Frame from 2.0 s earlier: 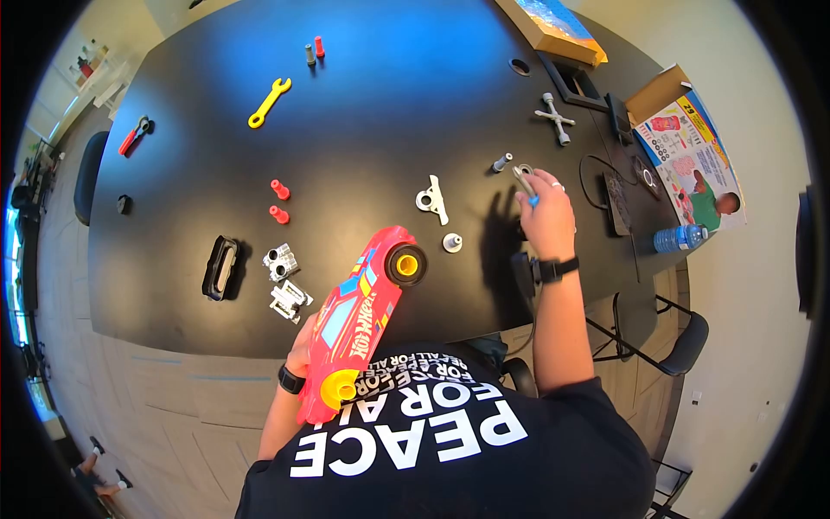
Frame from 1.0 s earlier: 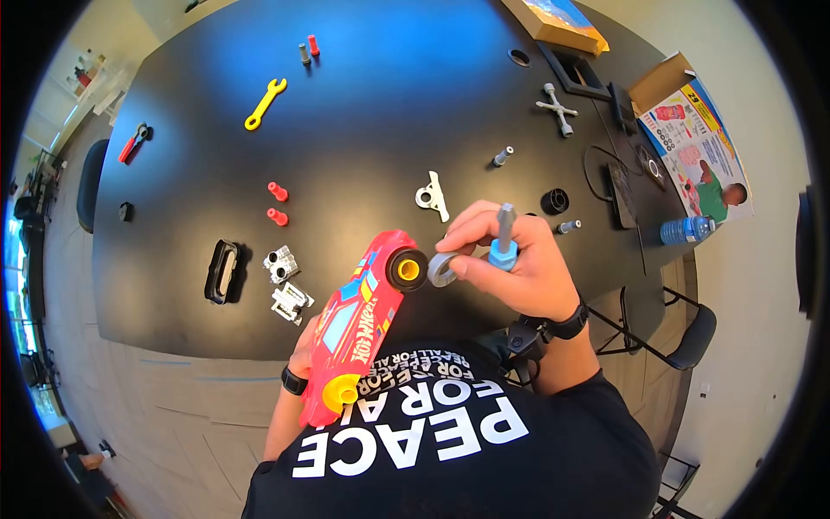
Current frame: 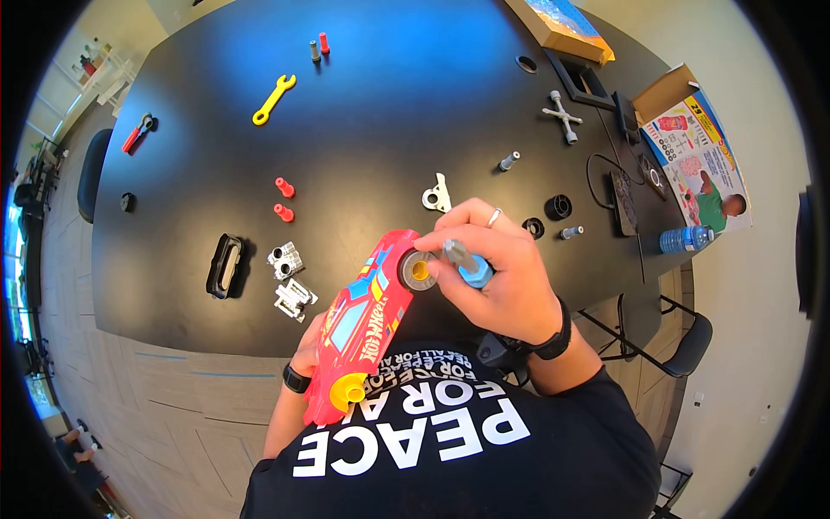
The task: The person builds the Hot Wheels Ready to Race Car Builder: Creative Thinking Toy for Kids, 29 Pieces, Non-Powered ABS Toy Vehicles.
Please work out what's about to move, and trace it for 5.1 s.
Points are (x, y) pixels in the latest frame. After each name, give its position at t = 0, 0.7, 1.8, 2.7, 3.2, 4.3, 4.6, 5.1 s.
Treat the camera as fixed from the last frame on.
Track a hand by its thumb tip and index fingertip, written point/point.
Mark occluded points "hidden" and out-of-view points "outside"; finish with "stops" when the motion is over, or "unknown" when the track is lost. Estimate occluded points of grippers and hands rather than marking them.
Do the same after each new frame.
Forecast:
red toy car body: (364, 323) (365, 323) (367, 320) (373, 315) (360, 286) (380, 293) stops
blue-handled toy screwdriver: (469, 266) (503, 257) (512, 192) (476, 241) (491, 231) (485, 234) stops
gray wheel rim ring: (418, 270) (416, 271) (418, 265) (422, 255) (393, 213) (426, 229) stops
gray toy bolt: (508, 161) (508, 161) (508, 161) (428, 260) (402, 210) (431, 230) stops
left hand: (325, 350)/(360, 295) (322, 349)/(357, 302) (320, 343)/(358, 299) (332, 350)/(361, 293) (334, 323)/(350, 276) (373, 333)/(363, 268) stops
right hand: (438, 264)/(423, 245) (444, 277)/(465, 237) (500, 195)/(511, 162) (445, 248)/(444, 223) (499, 242)/(489, 201) (485, 247)/(495, 201) (492, 235)/(504, 188) (488, 242)/(497, 184)

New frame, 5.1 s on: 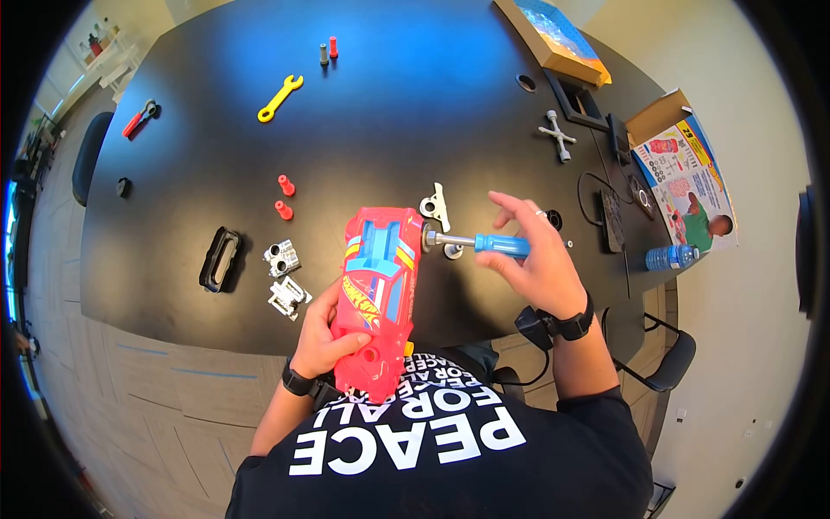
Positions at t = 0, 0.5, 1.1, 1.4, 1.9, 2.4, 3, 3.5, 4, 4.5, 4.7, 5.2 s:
red toy car body: (377, 297) (378, 298) (378, 298) (349, 282) (341, 284) (343, 279) (339, 279) (341, 278) (340, 281) stops
blue-handled toy screwdriver: (481, 243) (478, 246) (483, 251) (579, 238) (535, 241) (541, 213) (431, 313) (475, 283) (534, 241) (471, 287) (427, 304) (404, 321)
gray wheel rim ring: (425, 237) (426, 237) (427, 238) (378, 209) (364, 206) (363, 200) (365, 201) (363, 198) (369, 204) (374, 201) stops
gray toy bolt: (432, 237) (433, 238) (434, 240) (381, 207) (367, 205) (365, 198) (368, 199) (366, 196) (372, 201) stops
black toy wheel: (552, 219) (552, 219) (552, 219) (552, 219) (552, 219) (524, 205) (375, 325) (364, 324) (364, 331) (356, 332) stops
black wheel rim ring: (523, 241) (523, 241) (523, 241) (523, 241) (523, 241) (523, 241) (523, 241) (523, 241) (519, 245) (417, 310) (377, 322) (362, 337)
left hand: (369, 335)/(360, 270) (369, 335)/(360, 269) (369, 336)/(361, 272) (331, 316)/(338, 279) (315, 316)/(331, 285) (316, 313)/(329, 279) (318, 311)/(334, 272) (315, 311)/(333, 277) (311, 314)/(331, 280) (313, 312)/(332, 274) (311, 312)/(336, 270) (314, 311)/(342, 271)
right hand: (484, 250)/(496, 195) (481, 246)/(491, 197) (477, 263)/(478, 236) (563, 237)/(570, 232) (519, 246)/(531, 213) (525, 212)/(527, 184) (385, 346)/(368, 295) (427, 300)/(432, 250) (514, 254)/(527, 223) (428, 306)/(409, 287) (380, 328)/(368, 307) (372, 331)/(362, 315)

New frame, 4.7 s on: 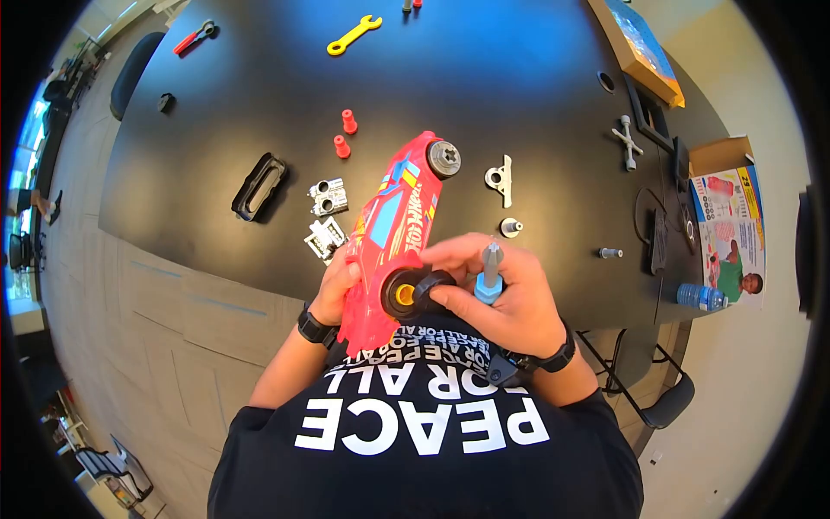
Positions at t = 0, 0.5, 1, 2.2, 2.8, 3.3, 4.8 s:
red toy car body: (393, 236) (394, 239) (396, 238) (396, 237) (402, 240) (408, 245) (399, 230)
blue-handled toy screwdriver: (490, 279) (462, 292) (455, 309) (608, 240) (515, 298) (501, 319) (520, 288)
gray wheel rim ring: (445, 158) (450, 162) (451, 162) (442, 158) (451, 165) (464, 175) (446, 157)
gray toy bolt: (449, 156) (454, 161) (456, 161) (447, 156) (456, 164) (471, 174) (453, 156)
black toy wheel: (403, 295) (406, 299) (405, 299) (409, 298) (421, 303) (432, 308) (445, 285)
black wheel rim ring: (432, 287) (412, 300) (409, 299) (413, 298) (424, 303) (435, 310) (447, 285)
gray toy bolt: (610, 253) (610, 253) (610, 253) (606, 225) (457, 307) (457, 325) (458, 288)
left hand: (355, 261)/(387, 221) (360, 261)/(393, 223) (356, 261)/(394, 222) (356, 269)/(378, 231) (371, 277)/(390, 225) (383, 283)/(397, 227) (393, 275)/(381, 211)
right hand: (433, 295)/(427, 269) (423, 296)/(418, 276) (418, 317)/(403, 278) (587, 232)/(605, 217) (473, 315)/(457, 300) (464, 337)/(449, 328) (525, 303)/(533, 267)

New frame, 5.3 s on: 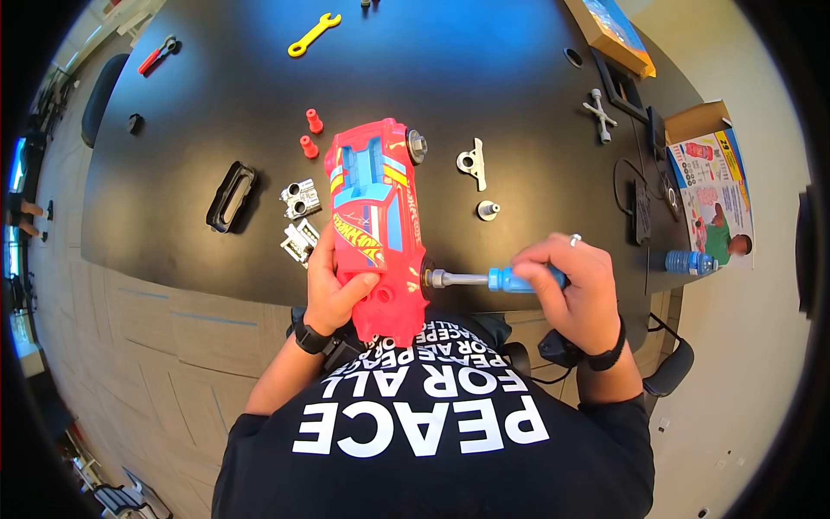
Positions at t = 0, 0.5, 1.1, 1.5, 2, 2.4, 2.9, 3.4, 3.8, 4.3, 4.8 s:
red toy car body: (376, 226) (376, 225) (377, 226) (377, 225) (378, 225) (378, 225) (373, 224) (395, 187) (351, 207) (373, 240) (378, 238)
blue-handled toy screwdriver: (494, 279) (494, 278) (491, 273) (490, 276) (491, 286) (488, 285) (526, 235) (476, 300) (441, 318) (485, 150) (497, 139)
gray wheel rim ring: (416, 145) (415, 144) (417, 146) (417, 146) (418, 146) (417, 146) (410, 142) (385, 88) (279, 171) (322, 182) (330, 185)
gray toy bolt: (423, 144) (422, 143) (424, 145) (424, 145) (424, 145) (423, 145) (416, 140) (385, 87) (272, 172) (316, 183) (326, 187)
black toy wheel: (427, 276) (427, 275) (427, 275) (426, 276) (427, 276) (427, 276) (418, 277) (442, 261) (382, 291) (353, 304) (359, 304)
black wheel rim ring: (429, 276) (429, 275) (430, 275) (429, 276) (430, 276) (430, 276) (422, 278) (446, 264) (373, 300) (343, 307) (353, 309)
gray toy bolt: (438, 278) (437, 277) (436, 275) (434, 277) (433, 277) (432, 277) (426, 278) (447, 264) (372, 302) (340, 309) (350, 309)
gray bumper plate with hole: (472, 162) (472, 162) (472, 162) (472, 162) (472, 162) (472, 162) (472, 162) (472, 162) (472, 162) (472, 161) (479, 147)
left hand: (373, 270)/(354, 206) (372, 269)/(353, 206) (373, 269)/(355, 205) (373, 270)/(355, 205) (374, 272)/(354, 206) (372, 270)/(355, 206) (361, 267)/(356, 212) (397, 251)/(364, 161) (381, 254)/(357, 182) (359, 260)/(349, 194) (368, 266)/(352, 200)
right hand: (508, 284)/(518, 243) (504, 286)/(510, 227) (503, 282)/(518, 204) (502, 286)/(519, 203) (499, 291)/(524, 203) (487, 305)/(485, 248) (506, 253)/(511, 230) (428, 296)/(453, 226) (402, 322)/(421, 305) (460, 165)/(492, 149) (482, 158)/(495, 137)

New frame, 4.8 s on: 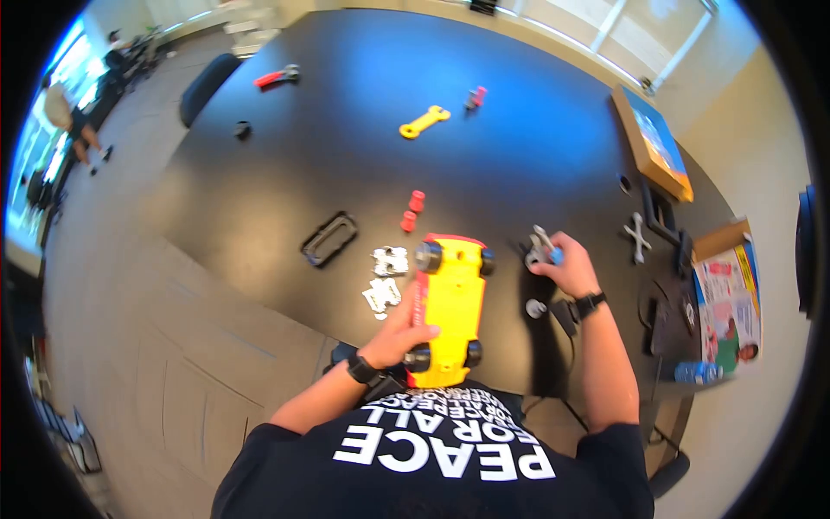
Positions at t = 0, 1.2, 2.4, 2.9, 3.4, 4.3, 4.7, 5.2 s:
red toy car body: (447, 309) (474, 303) (495, 311) (478, 274) (491, 272) (508, 272) (512, 272) (514, 276)
blue-handled toy screwdriver: (551, 250) (589, 255) (577, 274) (570, 288) (574, 285) (569, 305) (566, 310) (557, 329)
gray wheel rim ring: (421, 257) (436, 240) (470, 263) (441, 227) (473, 261) (496, 290) (494, 295) (485, 322)
gray toy bolt: (418, 257) (430, 240) (463, 261) (430, 226) (466, 263) (490, 295) (488, 300) (480, 324)
black toy wheel: (418, 357) (429, 352) (446, 362) (446, 338) hidden hidden hidden hidden
gray bumper plate with hole: (537, 254) (482, 228) (509, 248) (484, 200) (510, 224) (538, 246) (538, 248) (539, 278)
gray wide-head screw: (536, 308) (536, 308) (540, 279) (495, 224) (519, 248) (532, 266) (533, 267) (536, 292)
left hand: (436, 328)/(433, 273) (461, 306)/(463, 257) (484, 324)/(486, 265) (472, 288)/(462, 234) (483, 304)/(472, 252) (485, 301)/(483, 251) (480, 300)/(483, 248) (458, 295)/(492, 253)
right hand: (536, 264)/(550, 249) (552, 266)/(564, 242) (543, 287)/(544, 270) (564, 299)/(574, 255) (575, 293)/(585, 265) (567, 299)/(576, 281) (557, 311)/(556, 295) (549, 323)/(542, 310)

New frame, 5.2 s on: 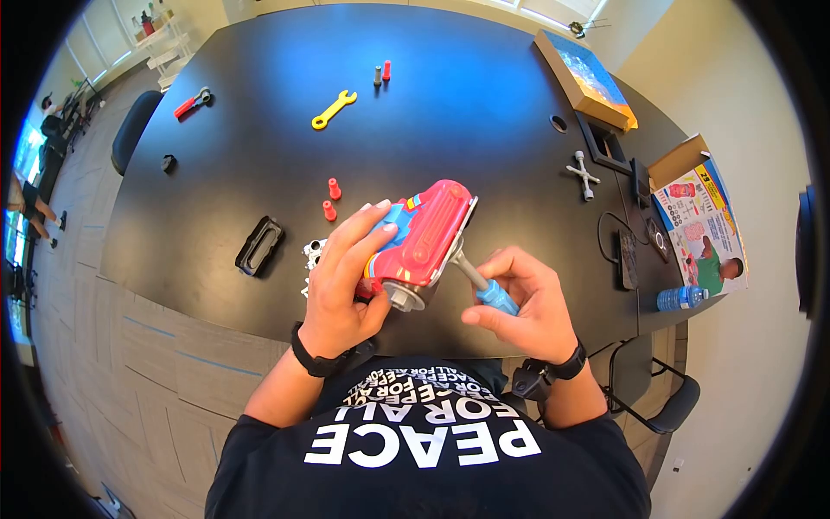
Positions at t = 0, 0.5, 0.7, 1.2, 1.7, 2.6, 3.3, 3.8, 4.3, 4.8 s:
red toy car body: (412, 241) (430, 258) (430, 253) (442, 264) (431, 262) (442, 260) stops
blue-handled toy screwdriver: (486, 288) (488, 309) (499, 297) (504, 319) (522, 276) (558, 276) (535, 271) (519, 272) (521, 276) (505, 244)
gray wheel rim ring: (403, 296) (416, 324) (425, 312) (451, 316) (486, 297) stops
gray toy bolt: (399, 300) (412, 329) (422, 317) (449, 321) (486, 301) stops
gray bumper plate with hole: (458, 237) (473, 272) (477, 263) (500, 271) hidden hidden hidden hidden hidden hidden
silver engine piece with two holes: (314, 253) (314, 253) (314, 253) (314, 253) (314, 253) (322, 251) (409, 254) stops
red toy screw: (329, 210) (329, 210) (329, 210) (329, 210) (329, 210) (329, 210) (329, 210) (329, 210) (325, 220) (410, 228)
left hand: (377, 274)/(393, 222) (407, 274)/(413, 238) (391, 269)/(412, 236) (419, 284)/(433, 248) (447, 278)/(464, 256) (321, 267)/(316, 228) (402, 263)/(413, 232) (399, 256)/(405, 215) (316, 218)/(323, 203) (409, 234)/(414, 214)
right hand: (474, 283)/(464, 271) (479, 331)/(464, 300) (480, 296)/(484, 272) (503, 296)/(488, 314) (498, 272)/(510, 270) (534, 267)/(547, 273) (512, 264)/(524, 268) (494, 270)/(505, 270) (499, 271)/(505, 273) (505, 260)/(520, 236)

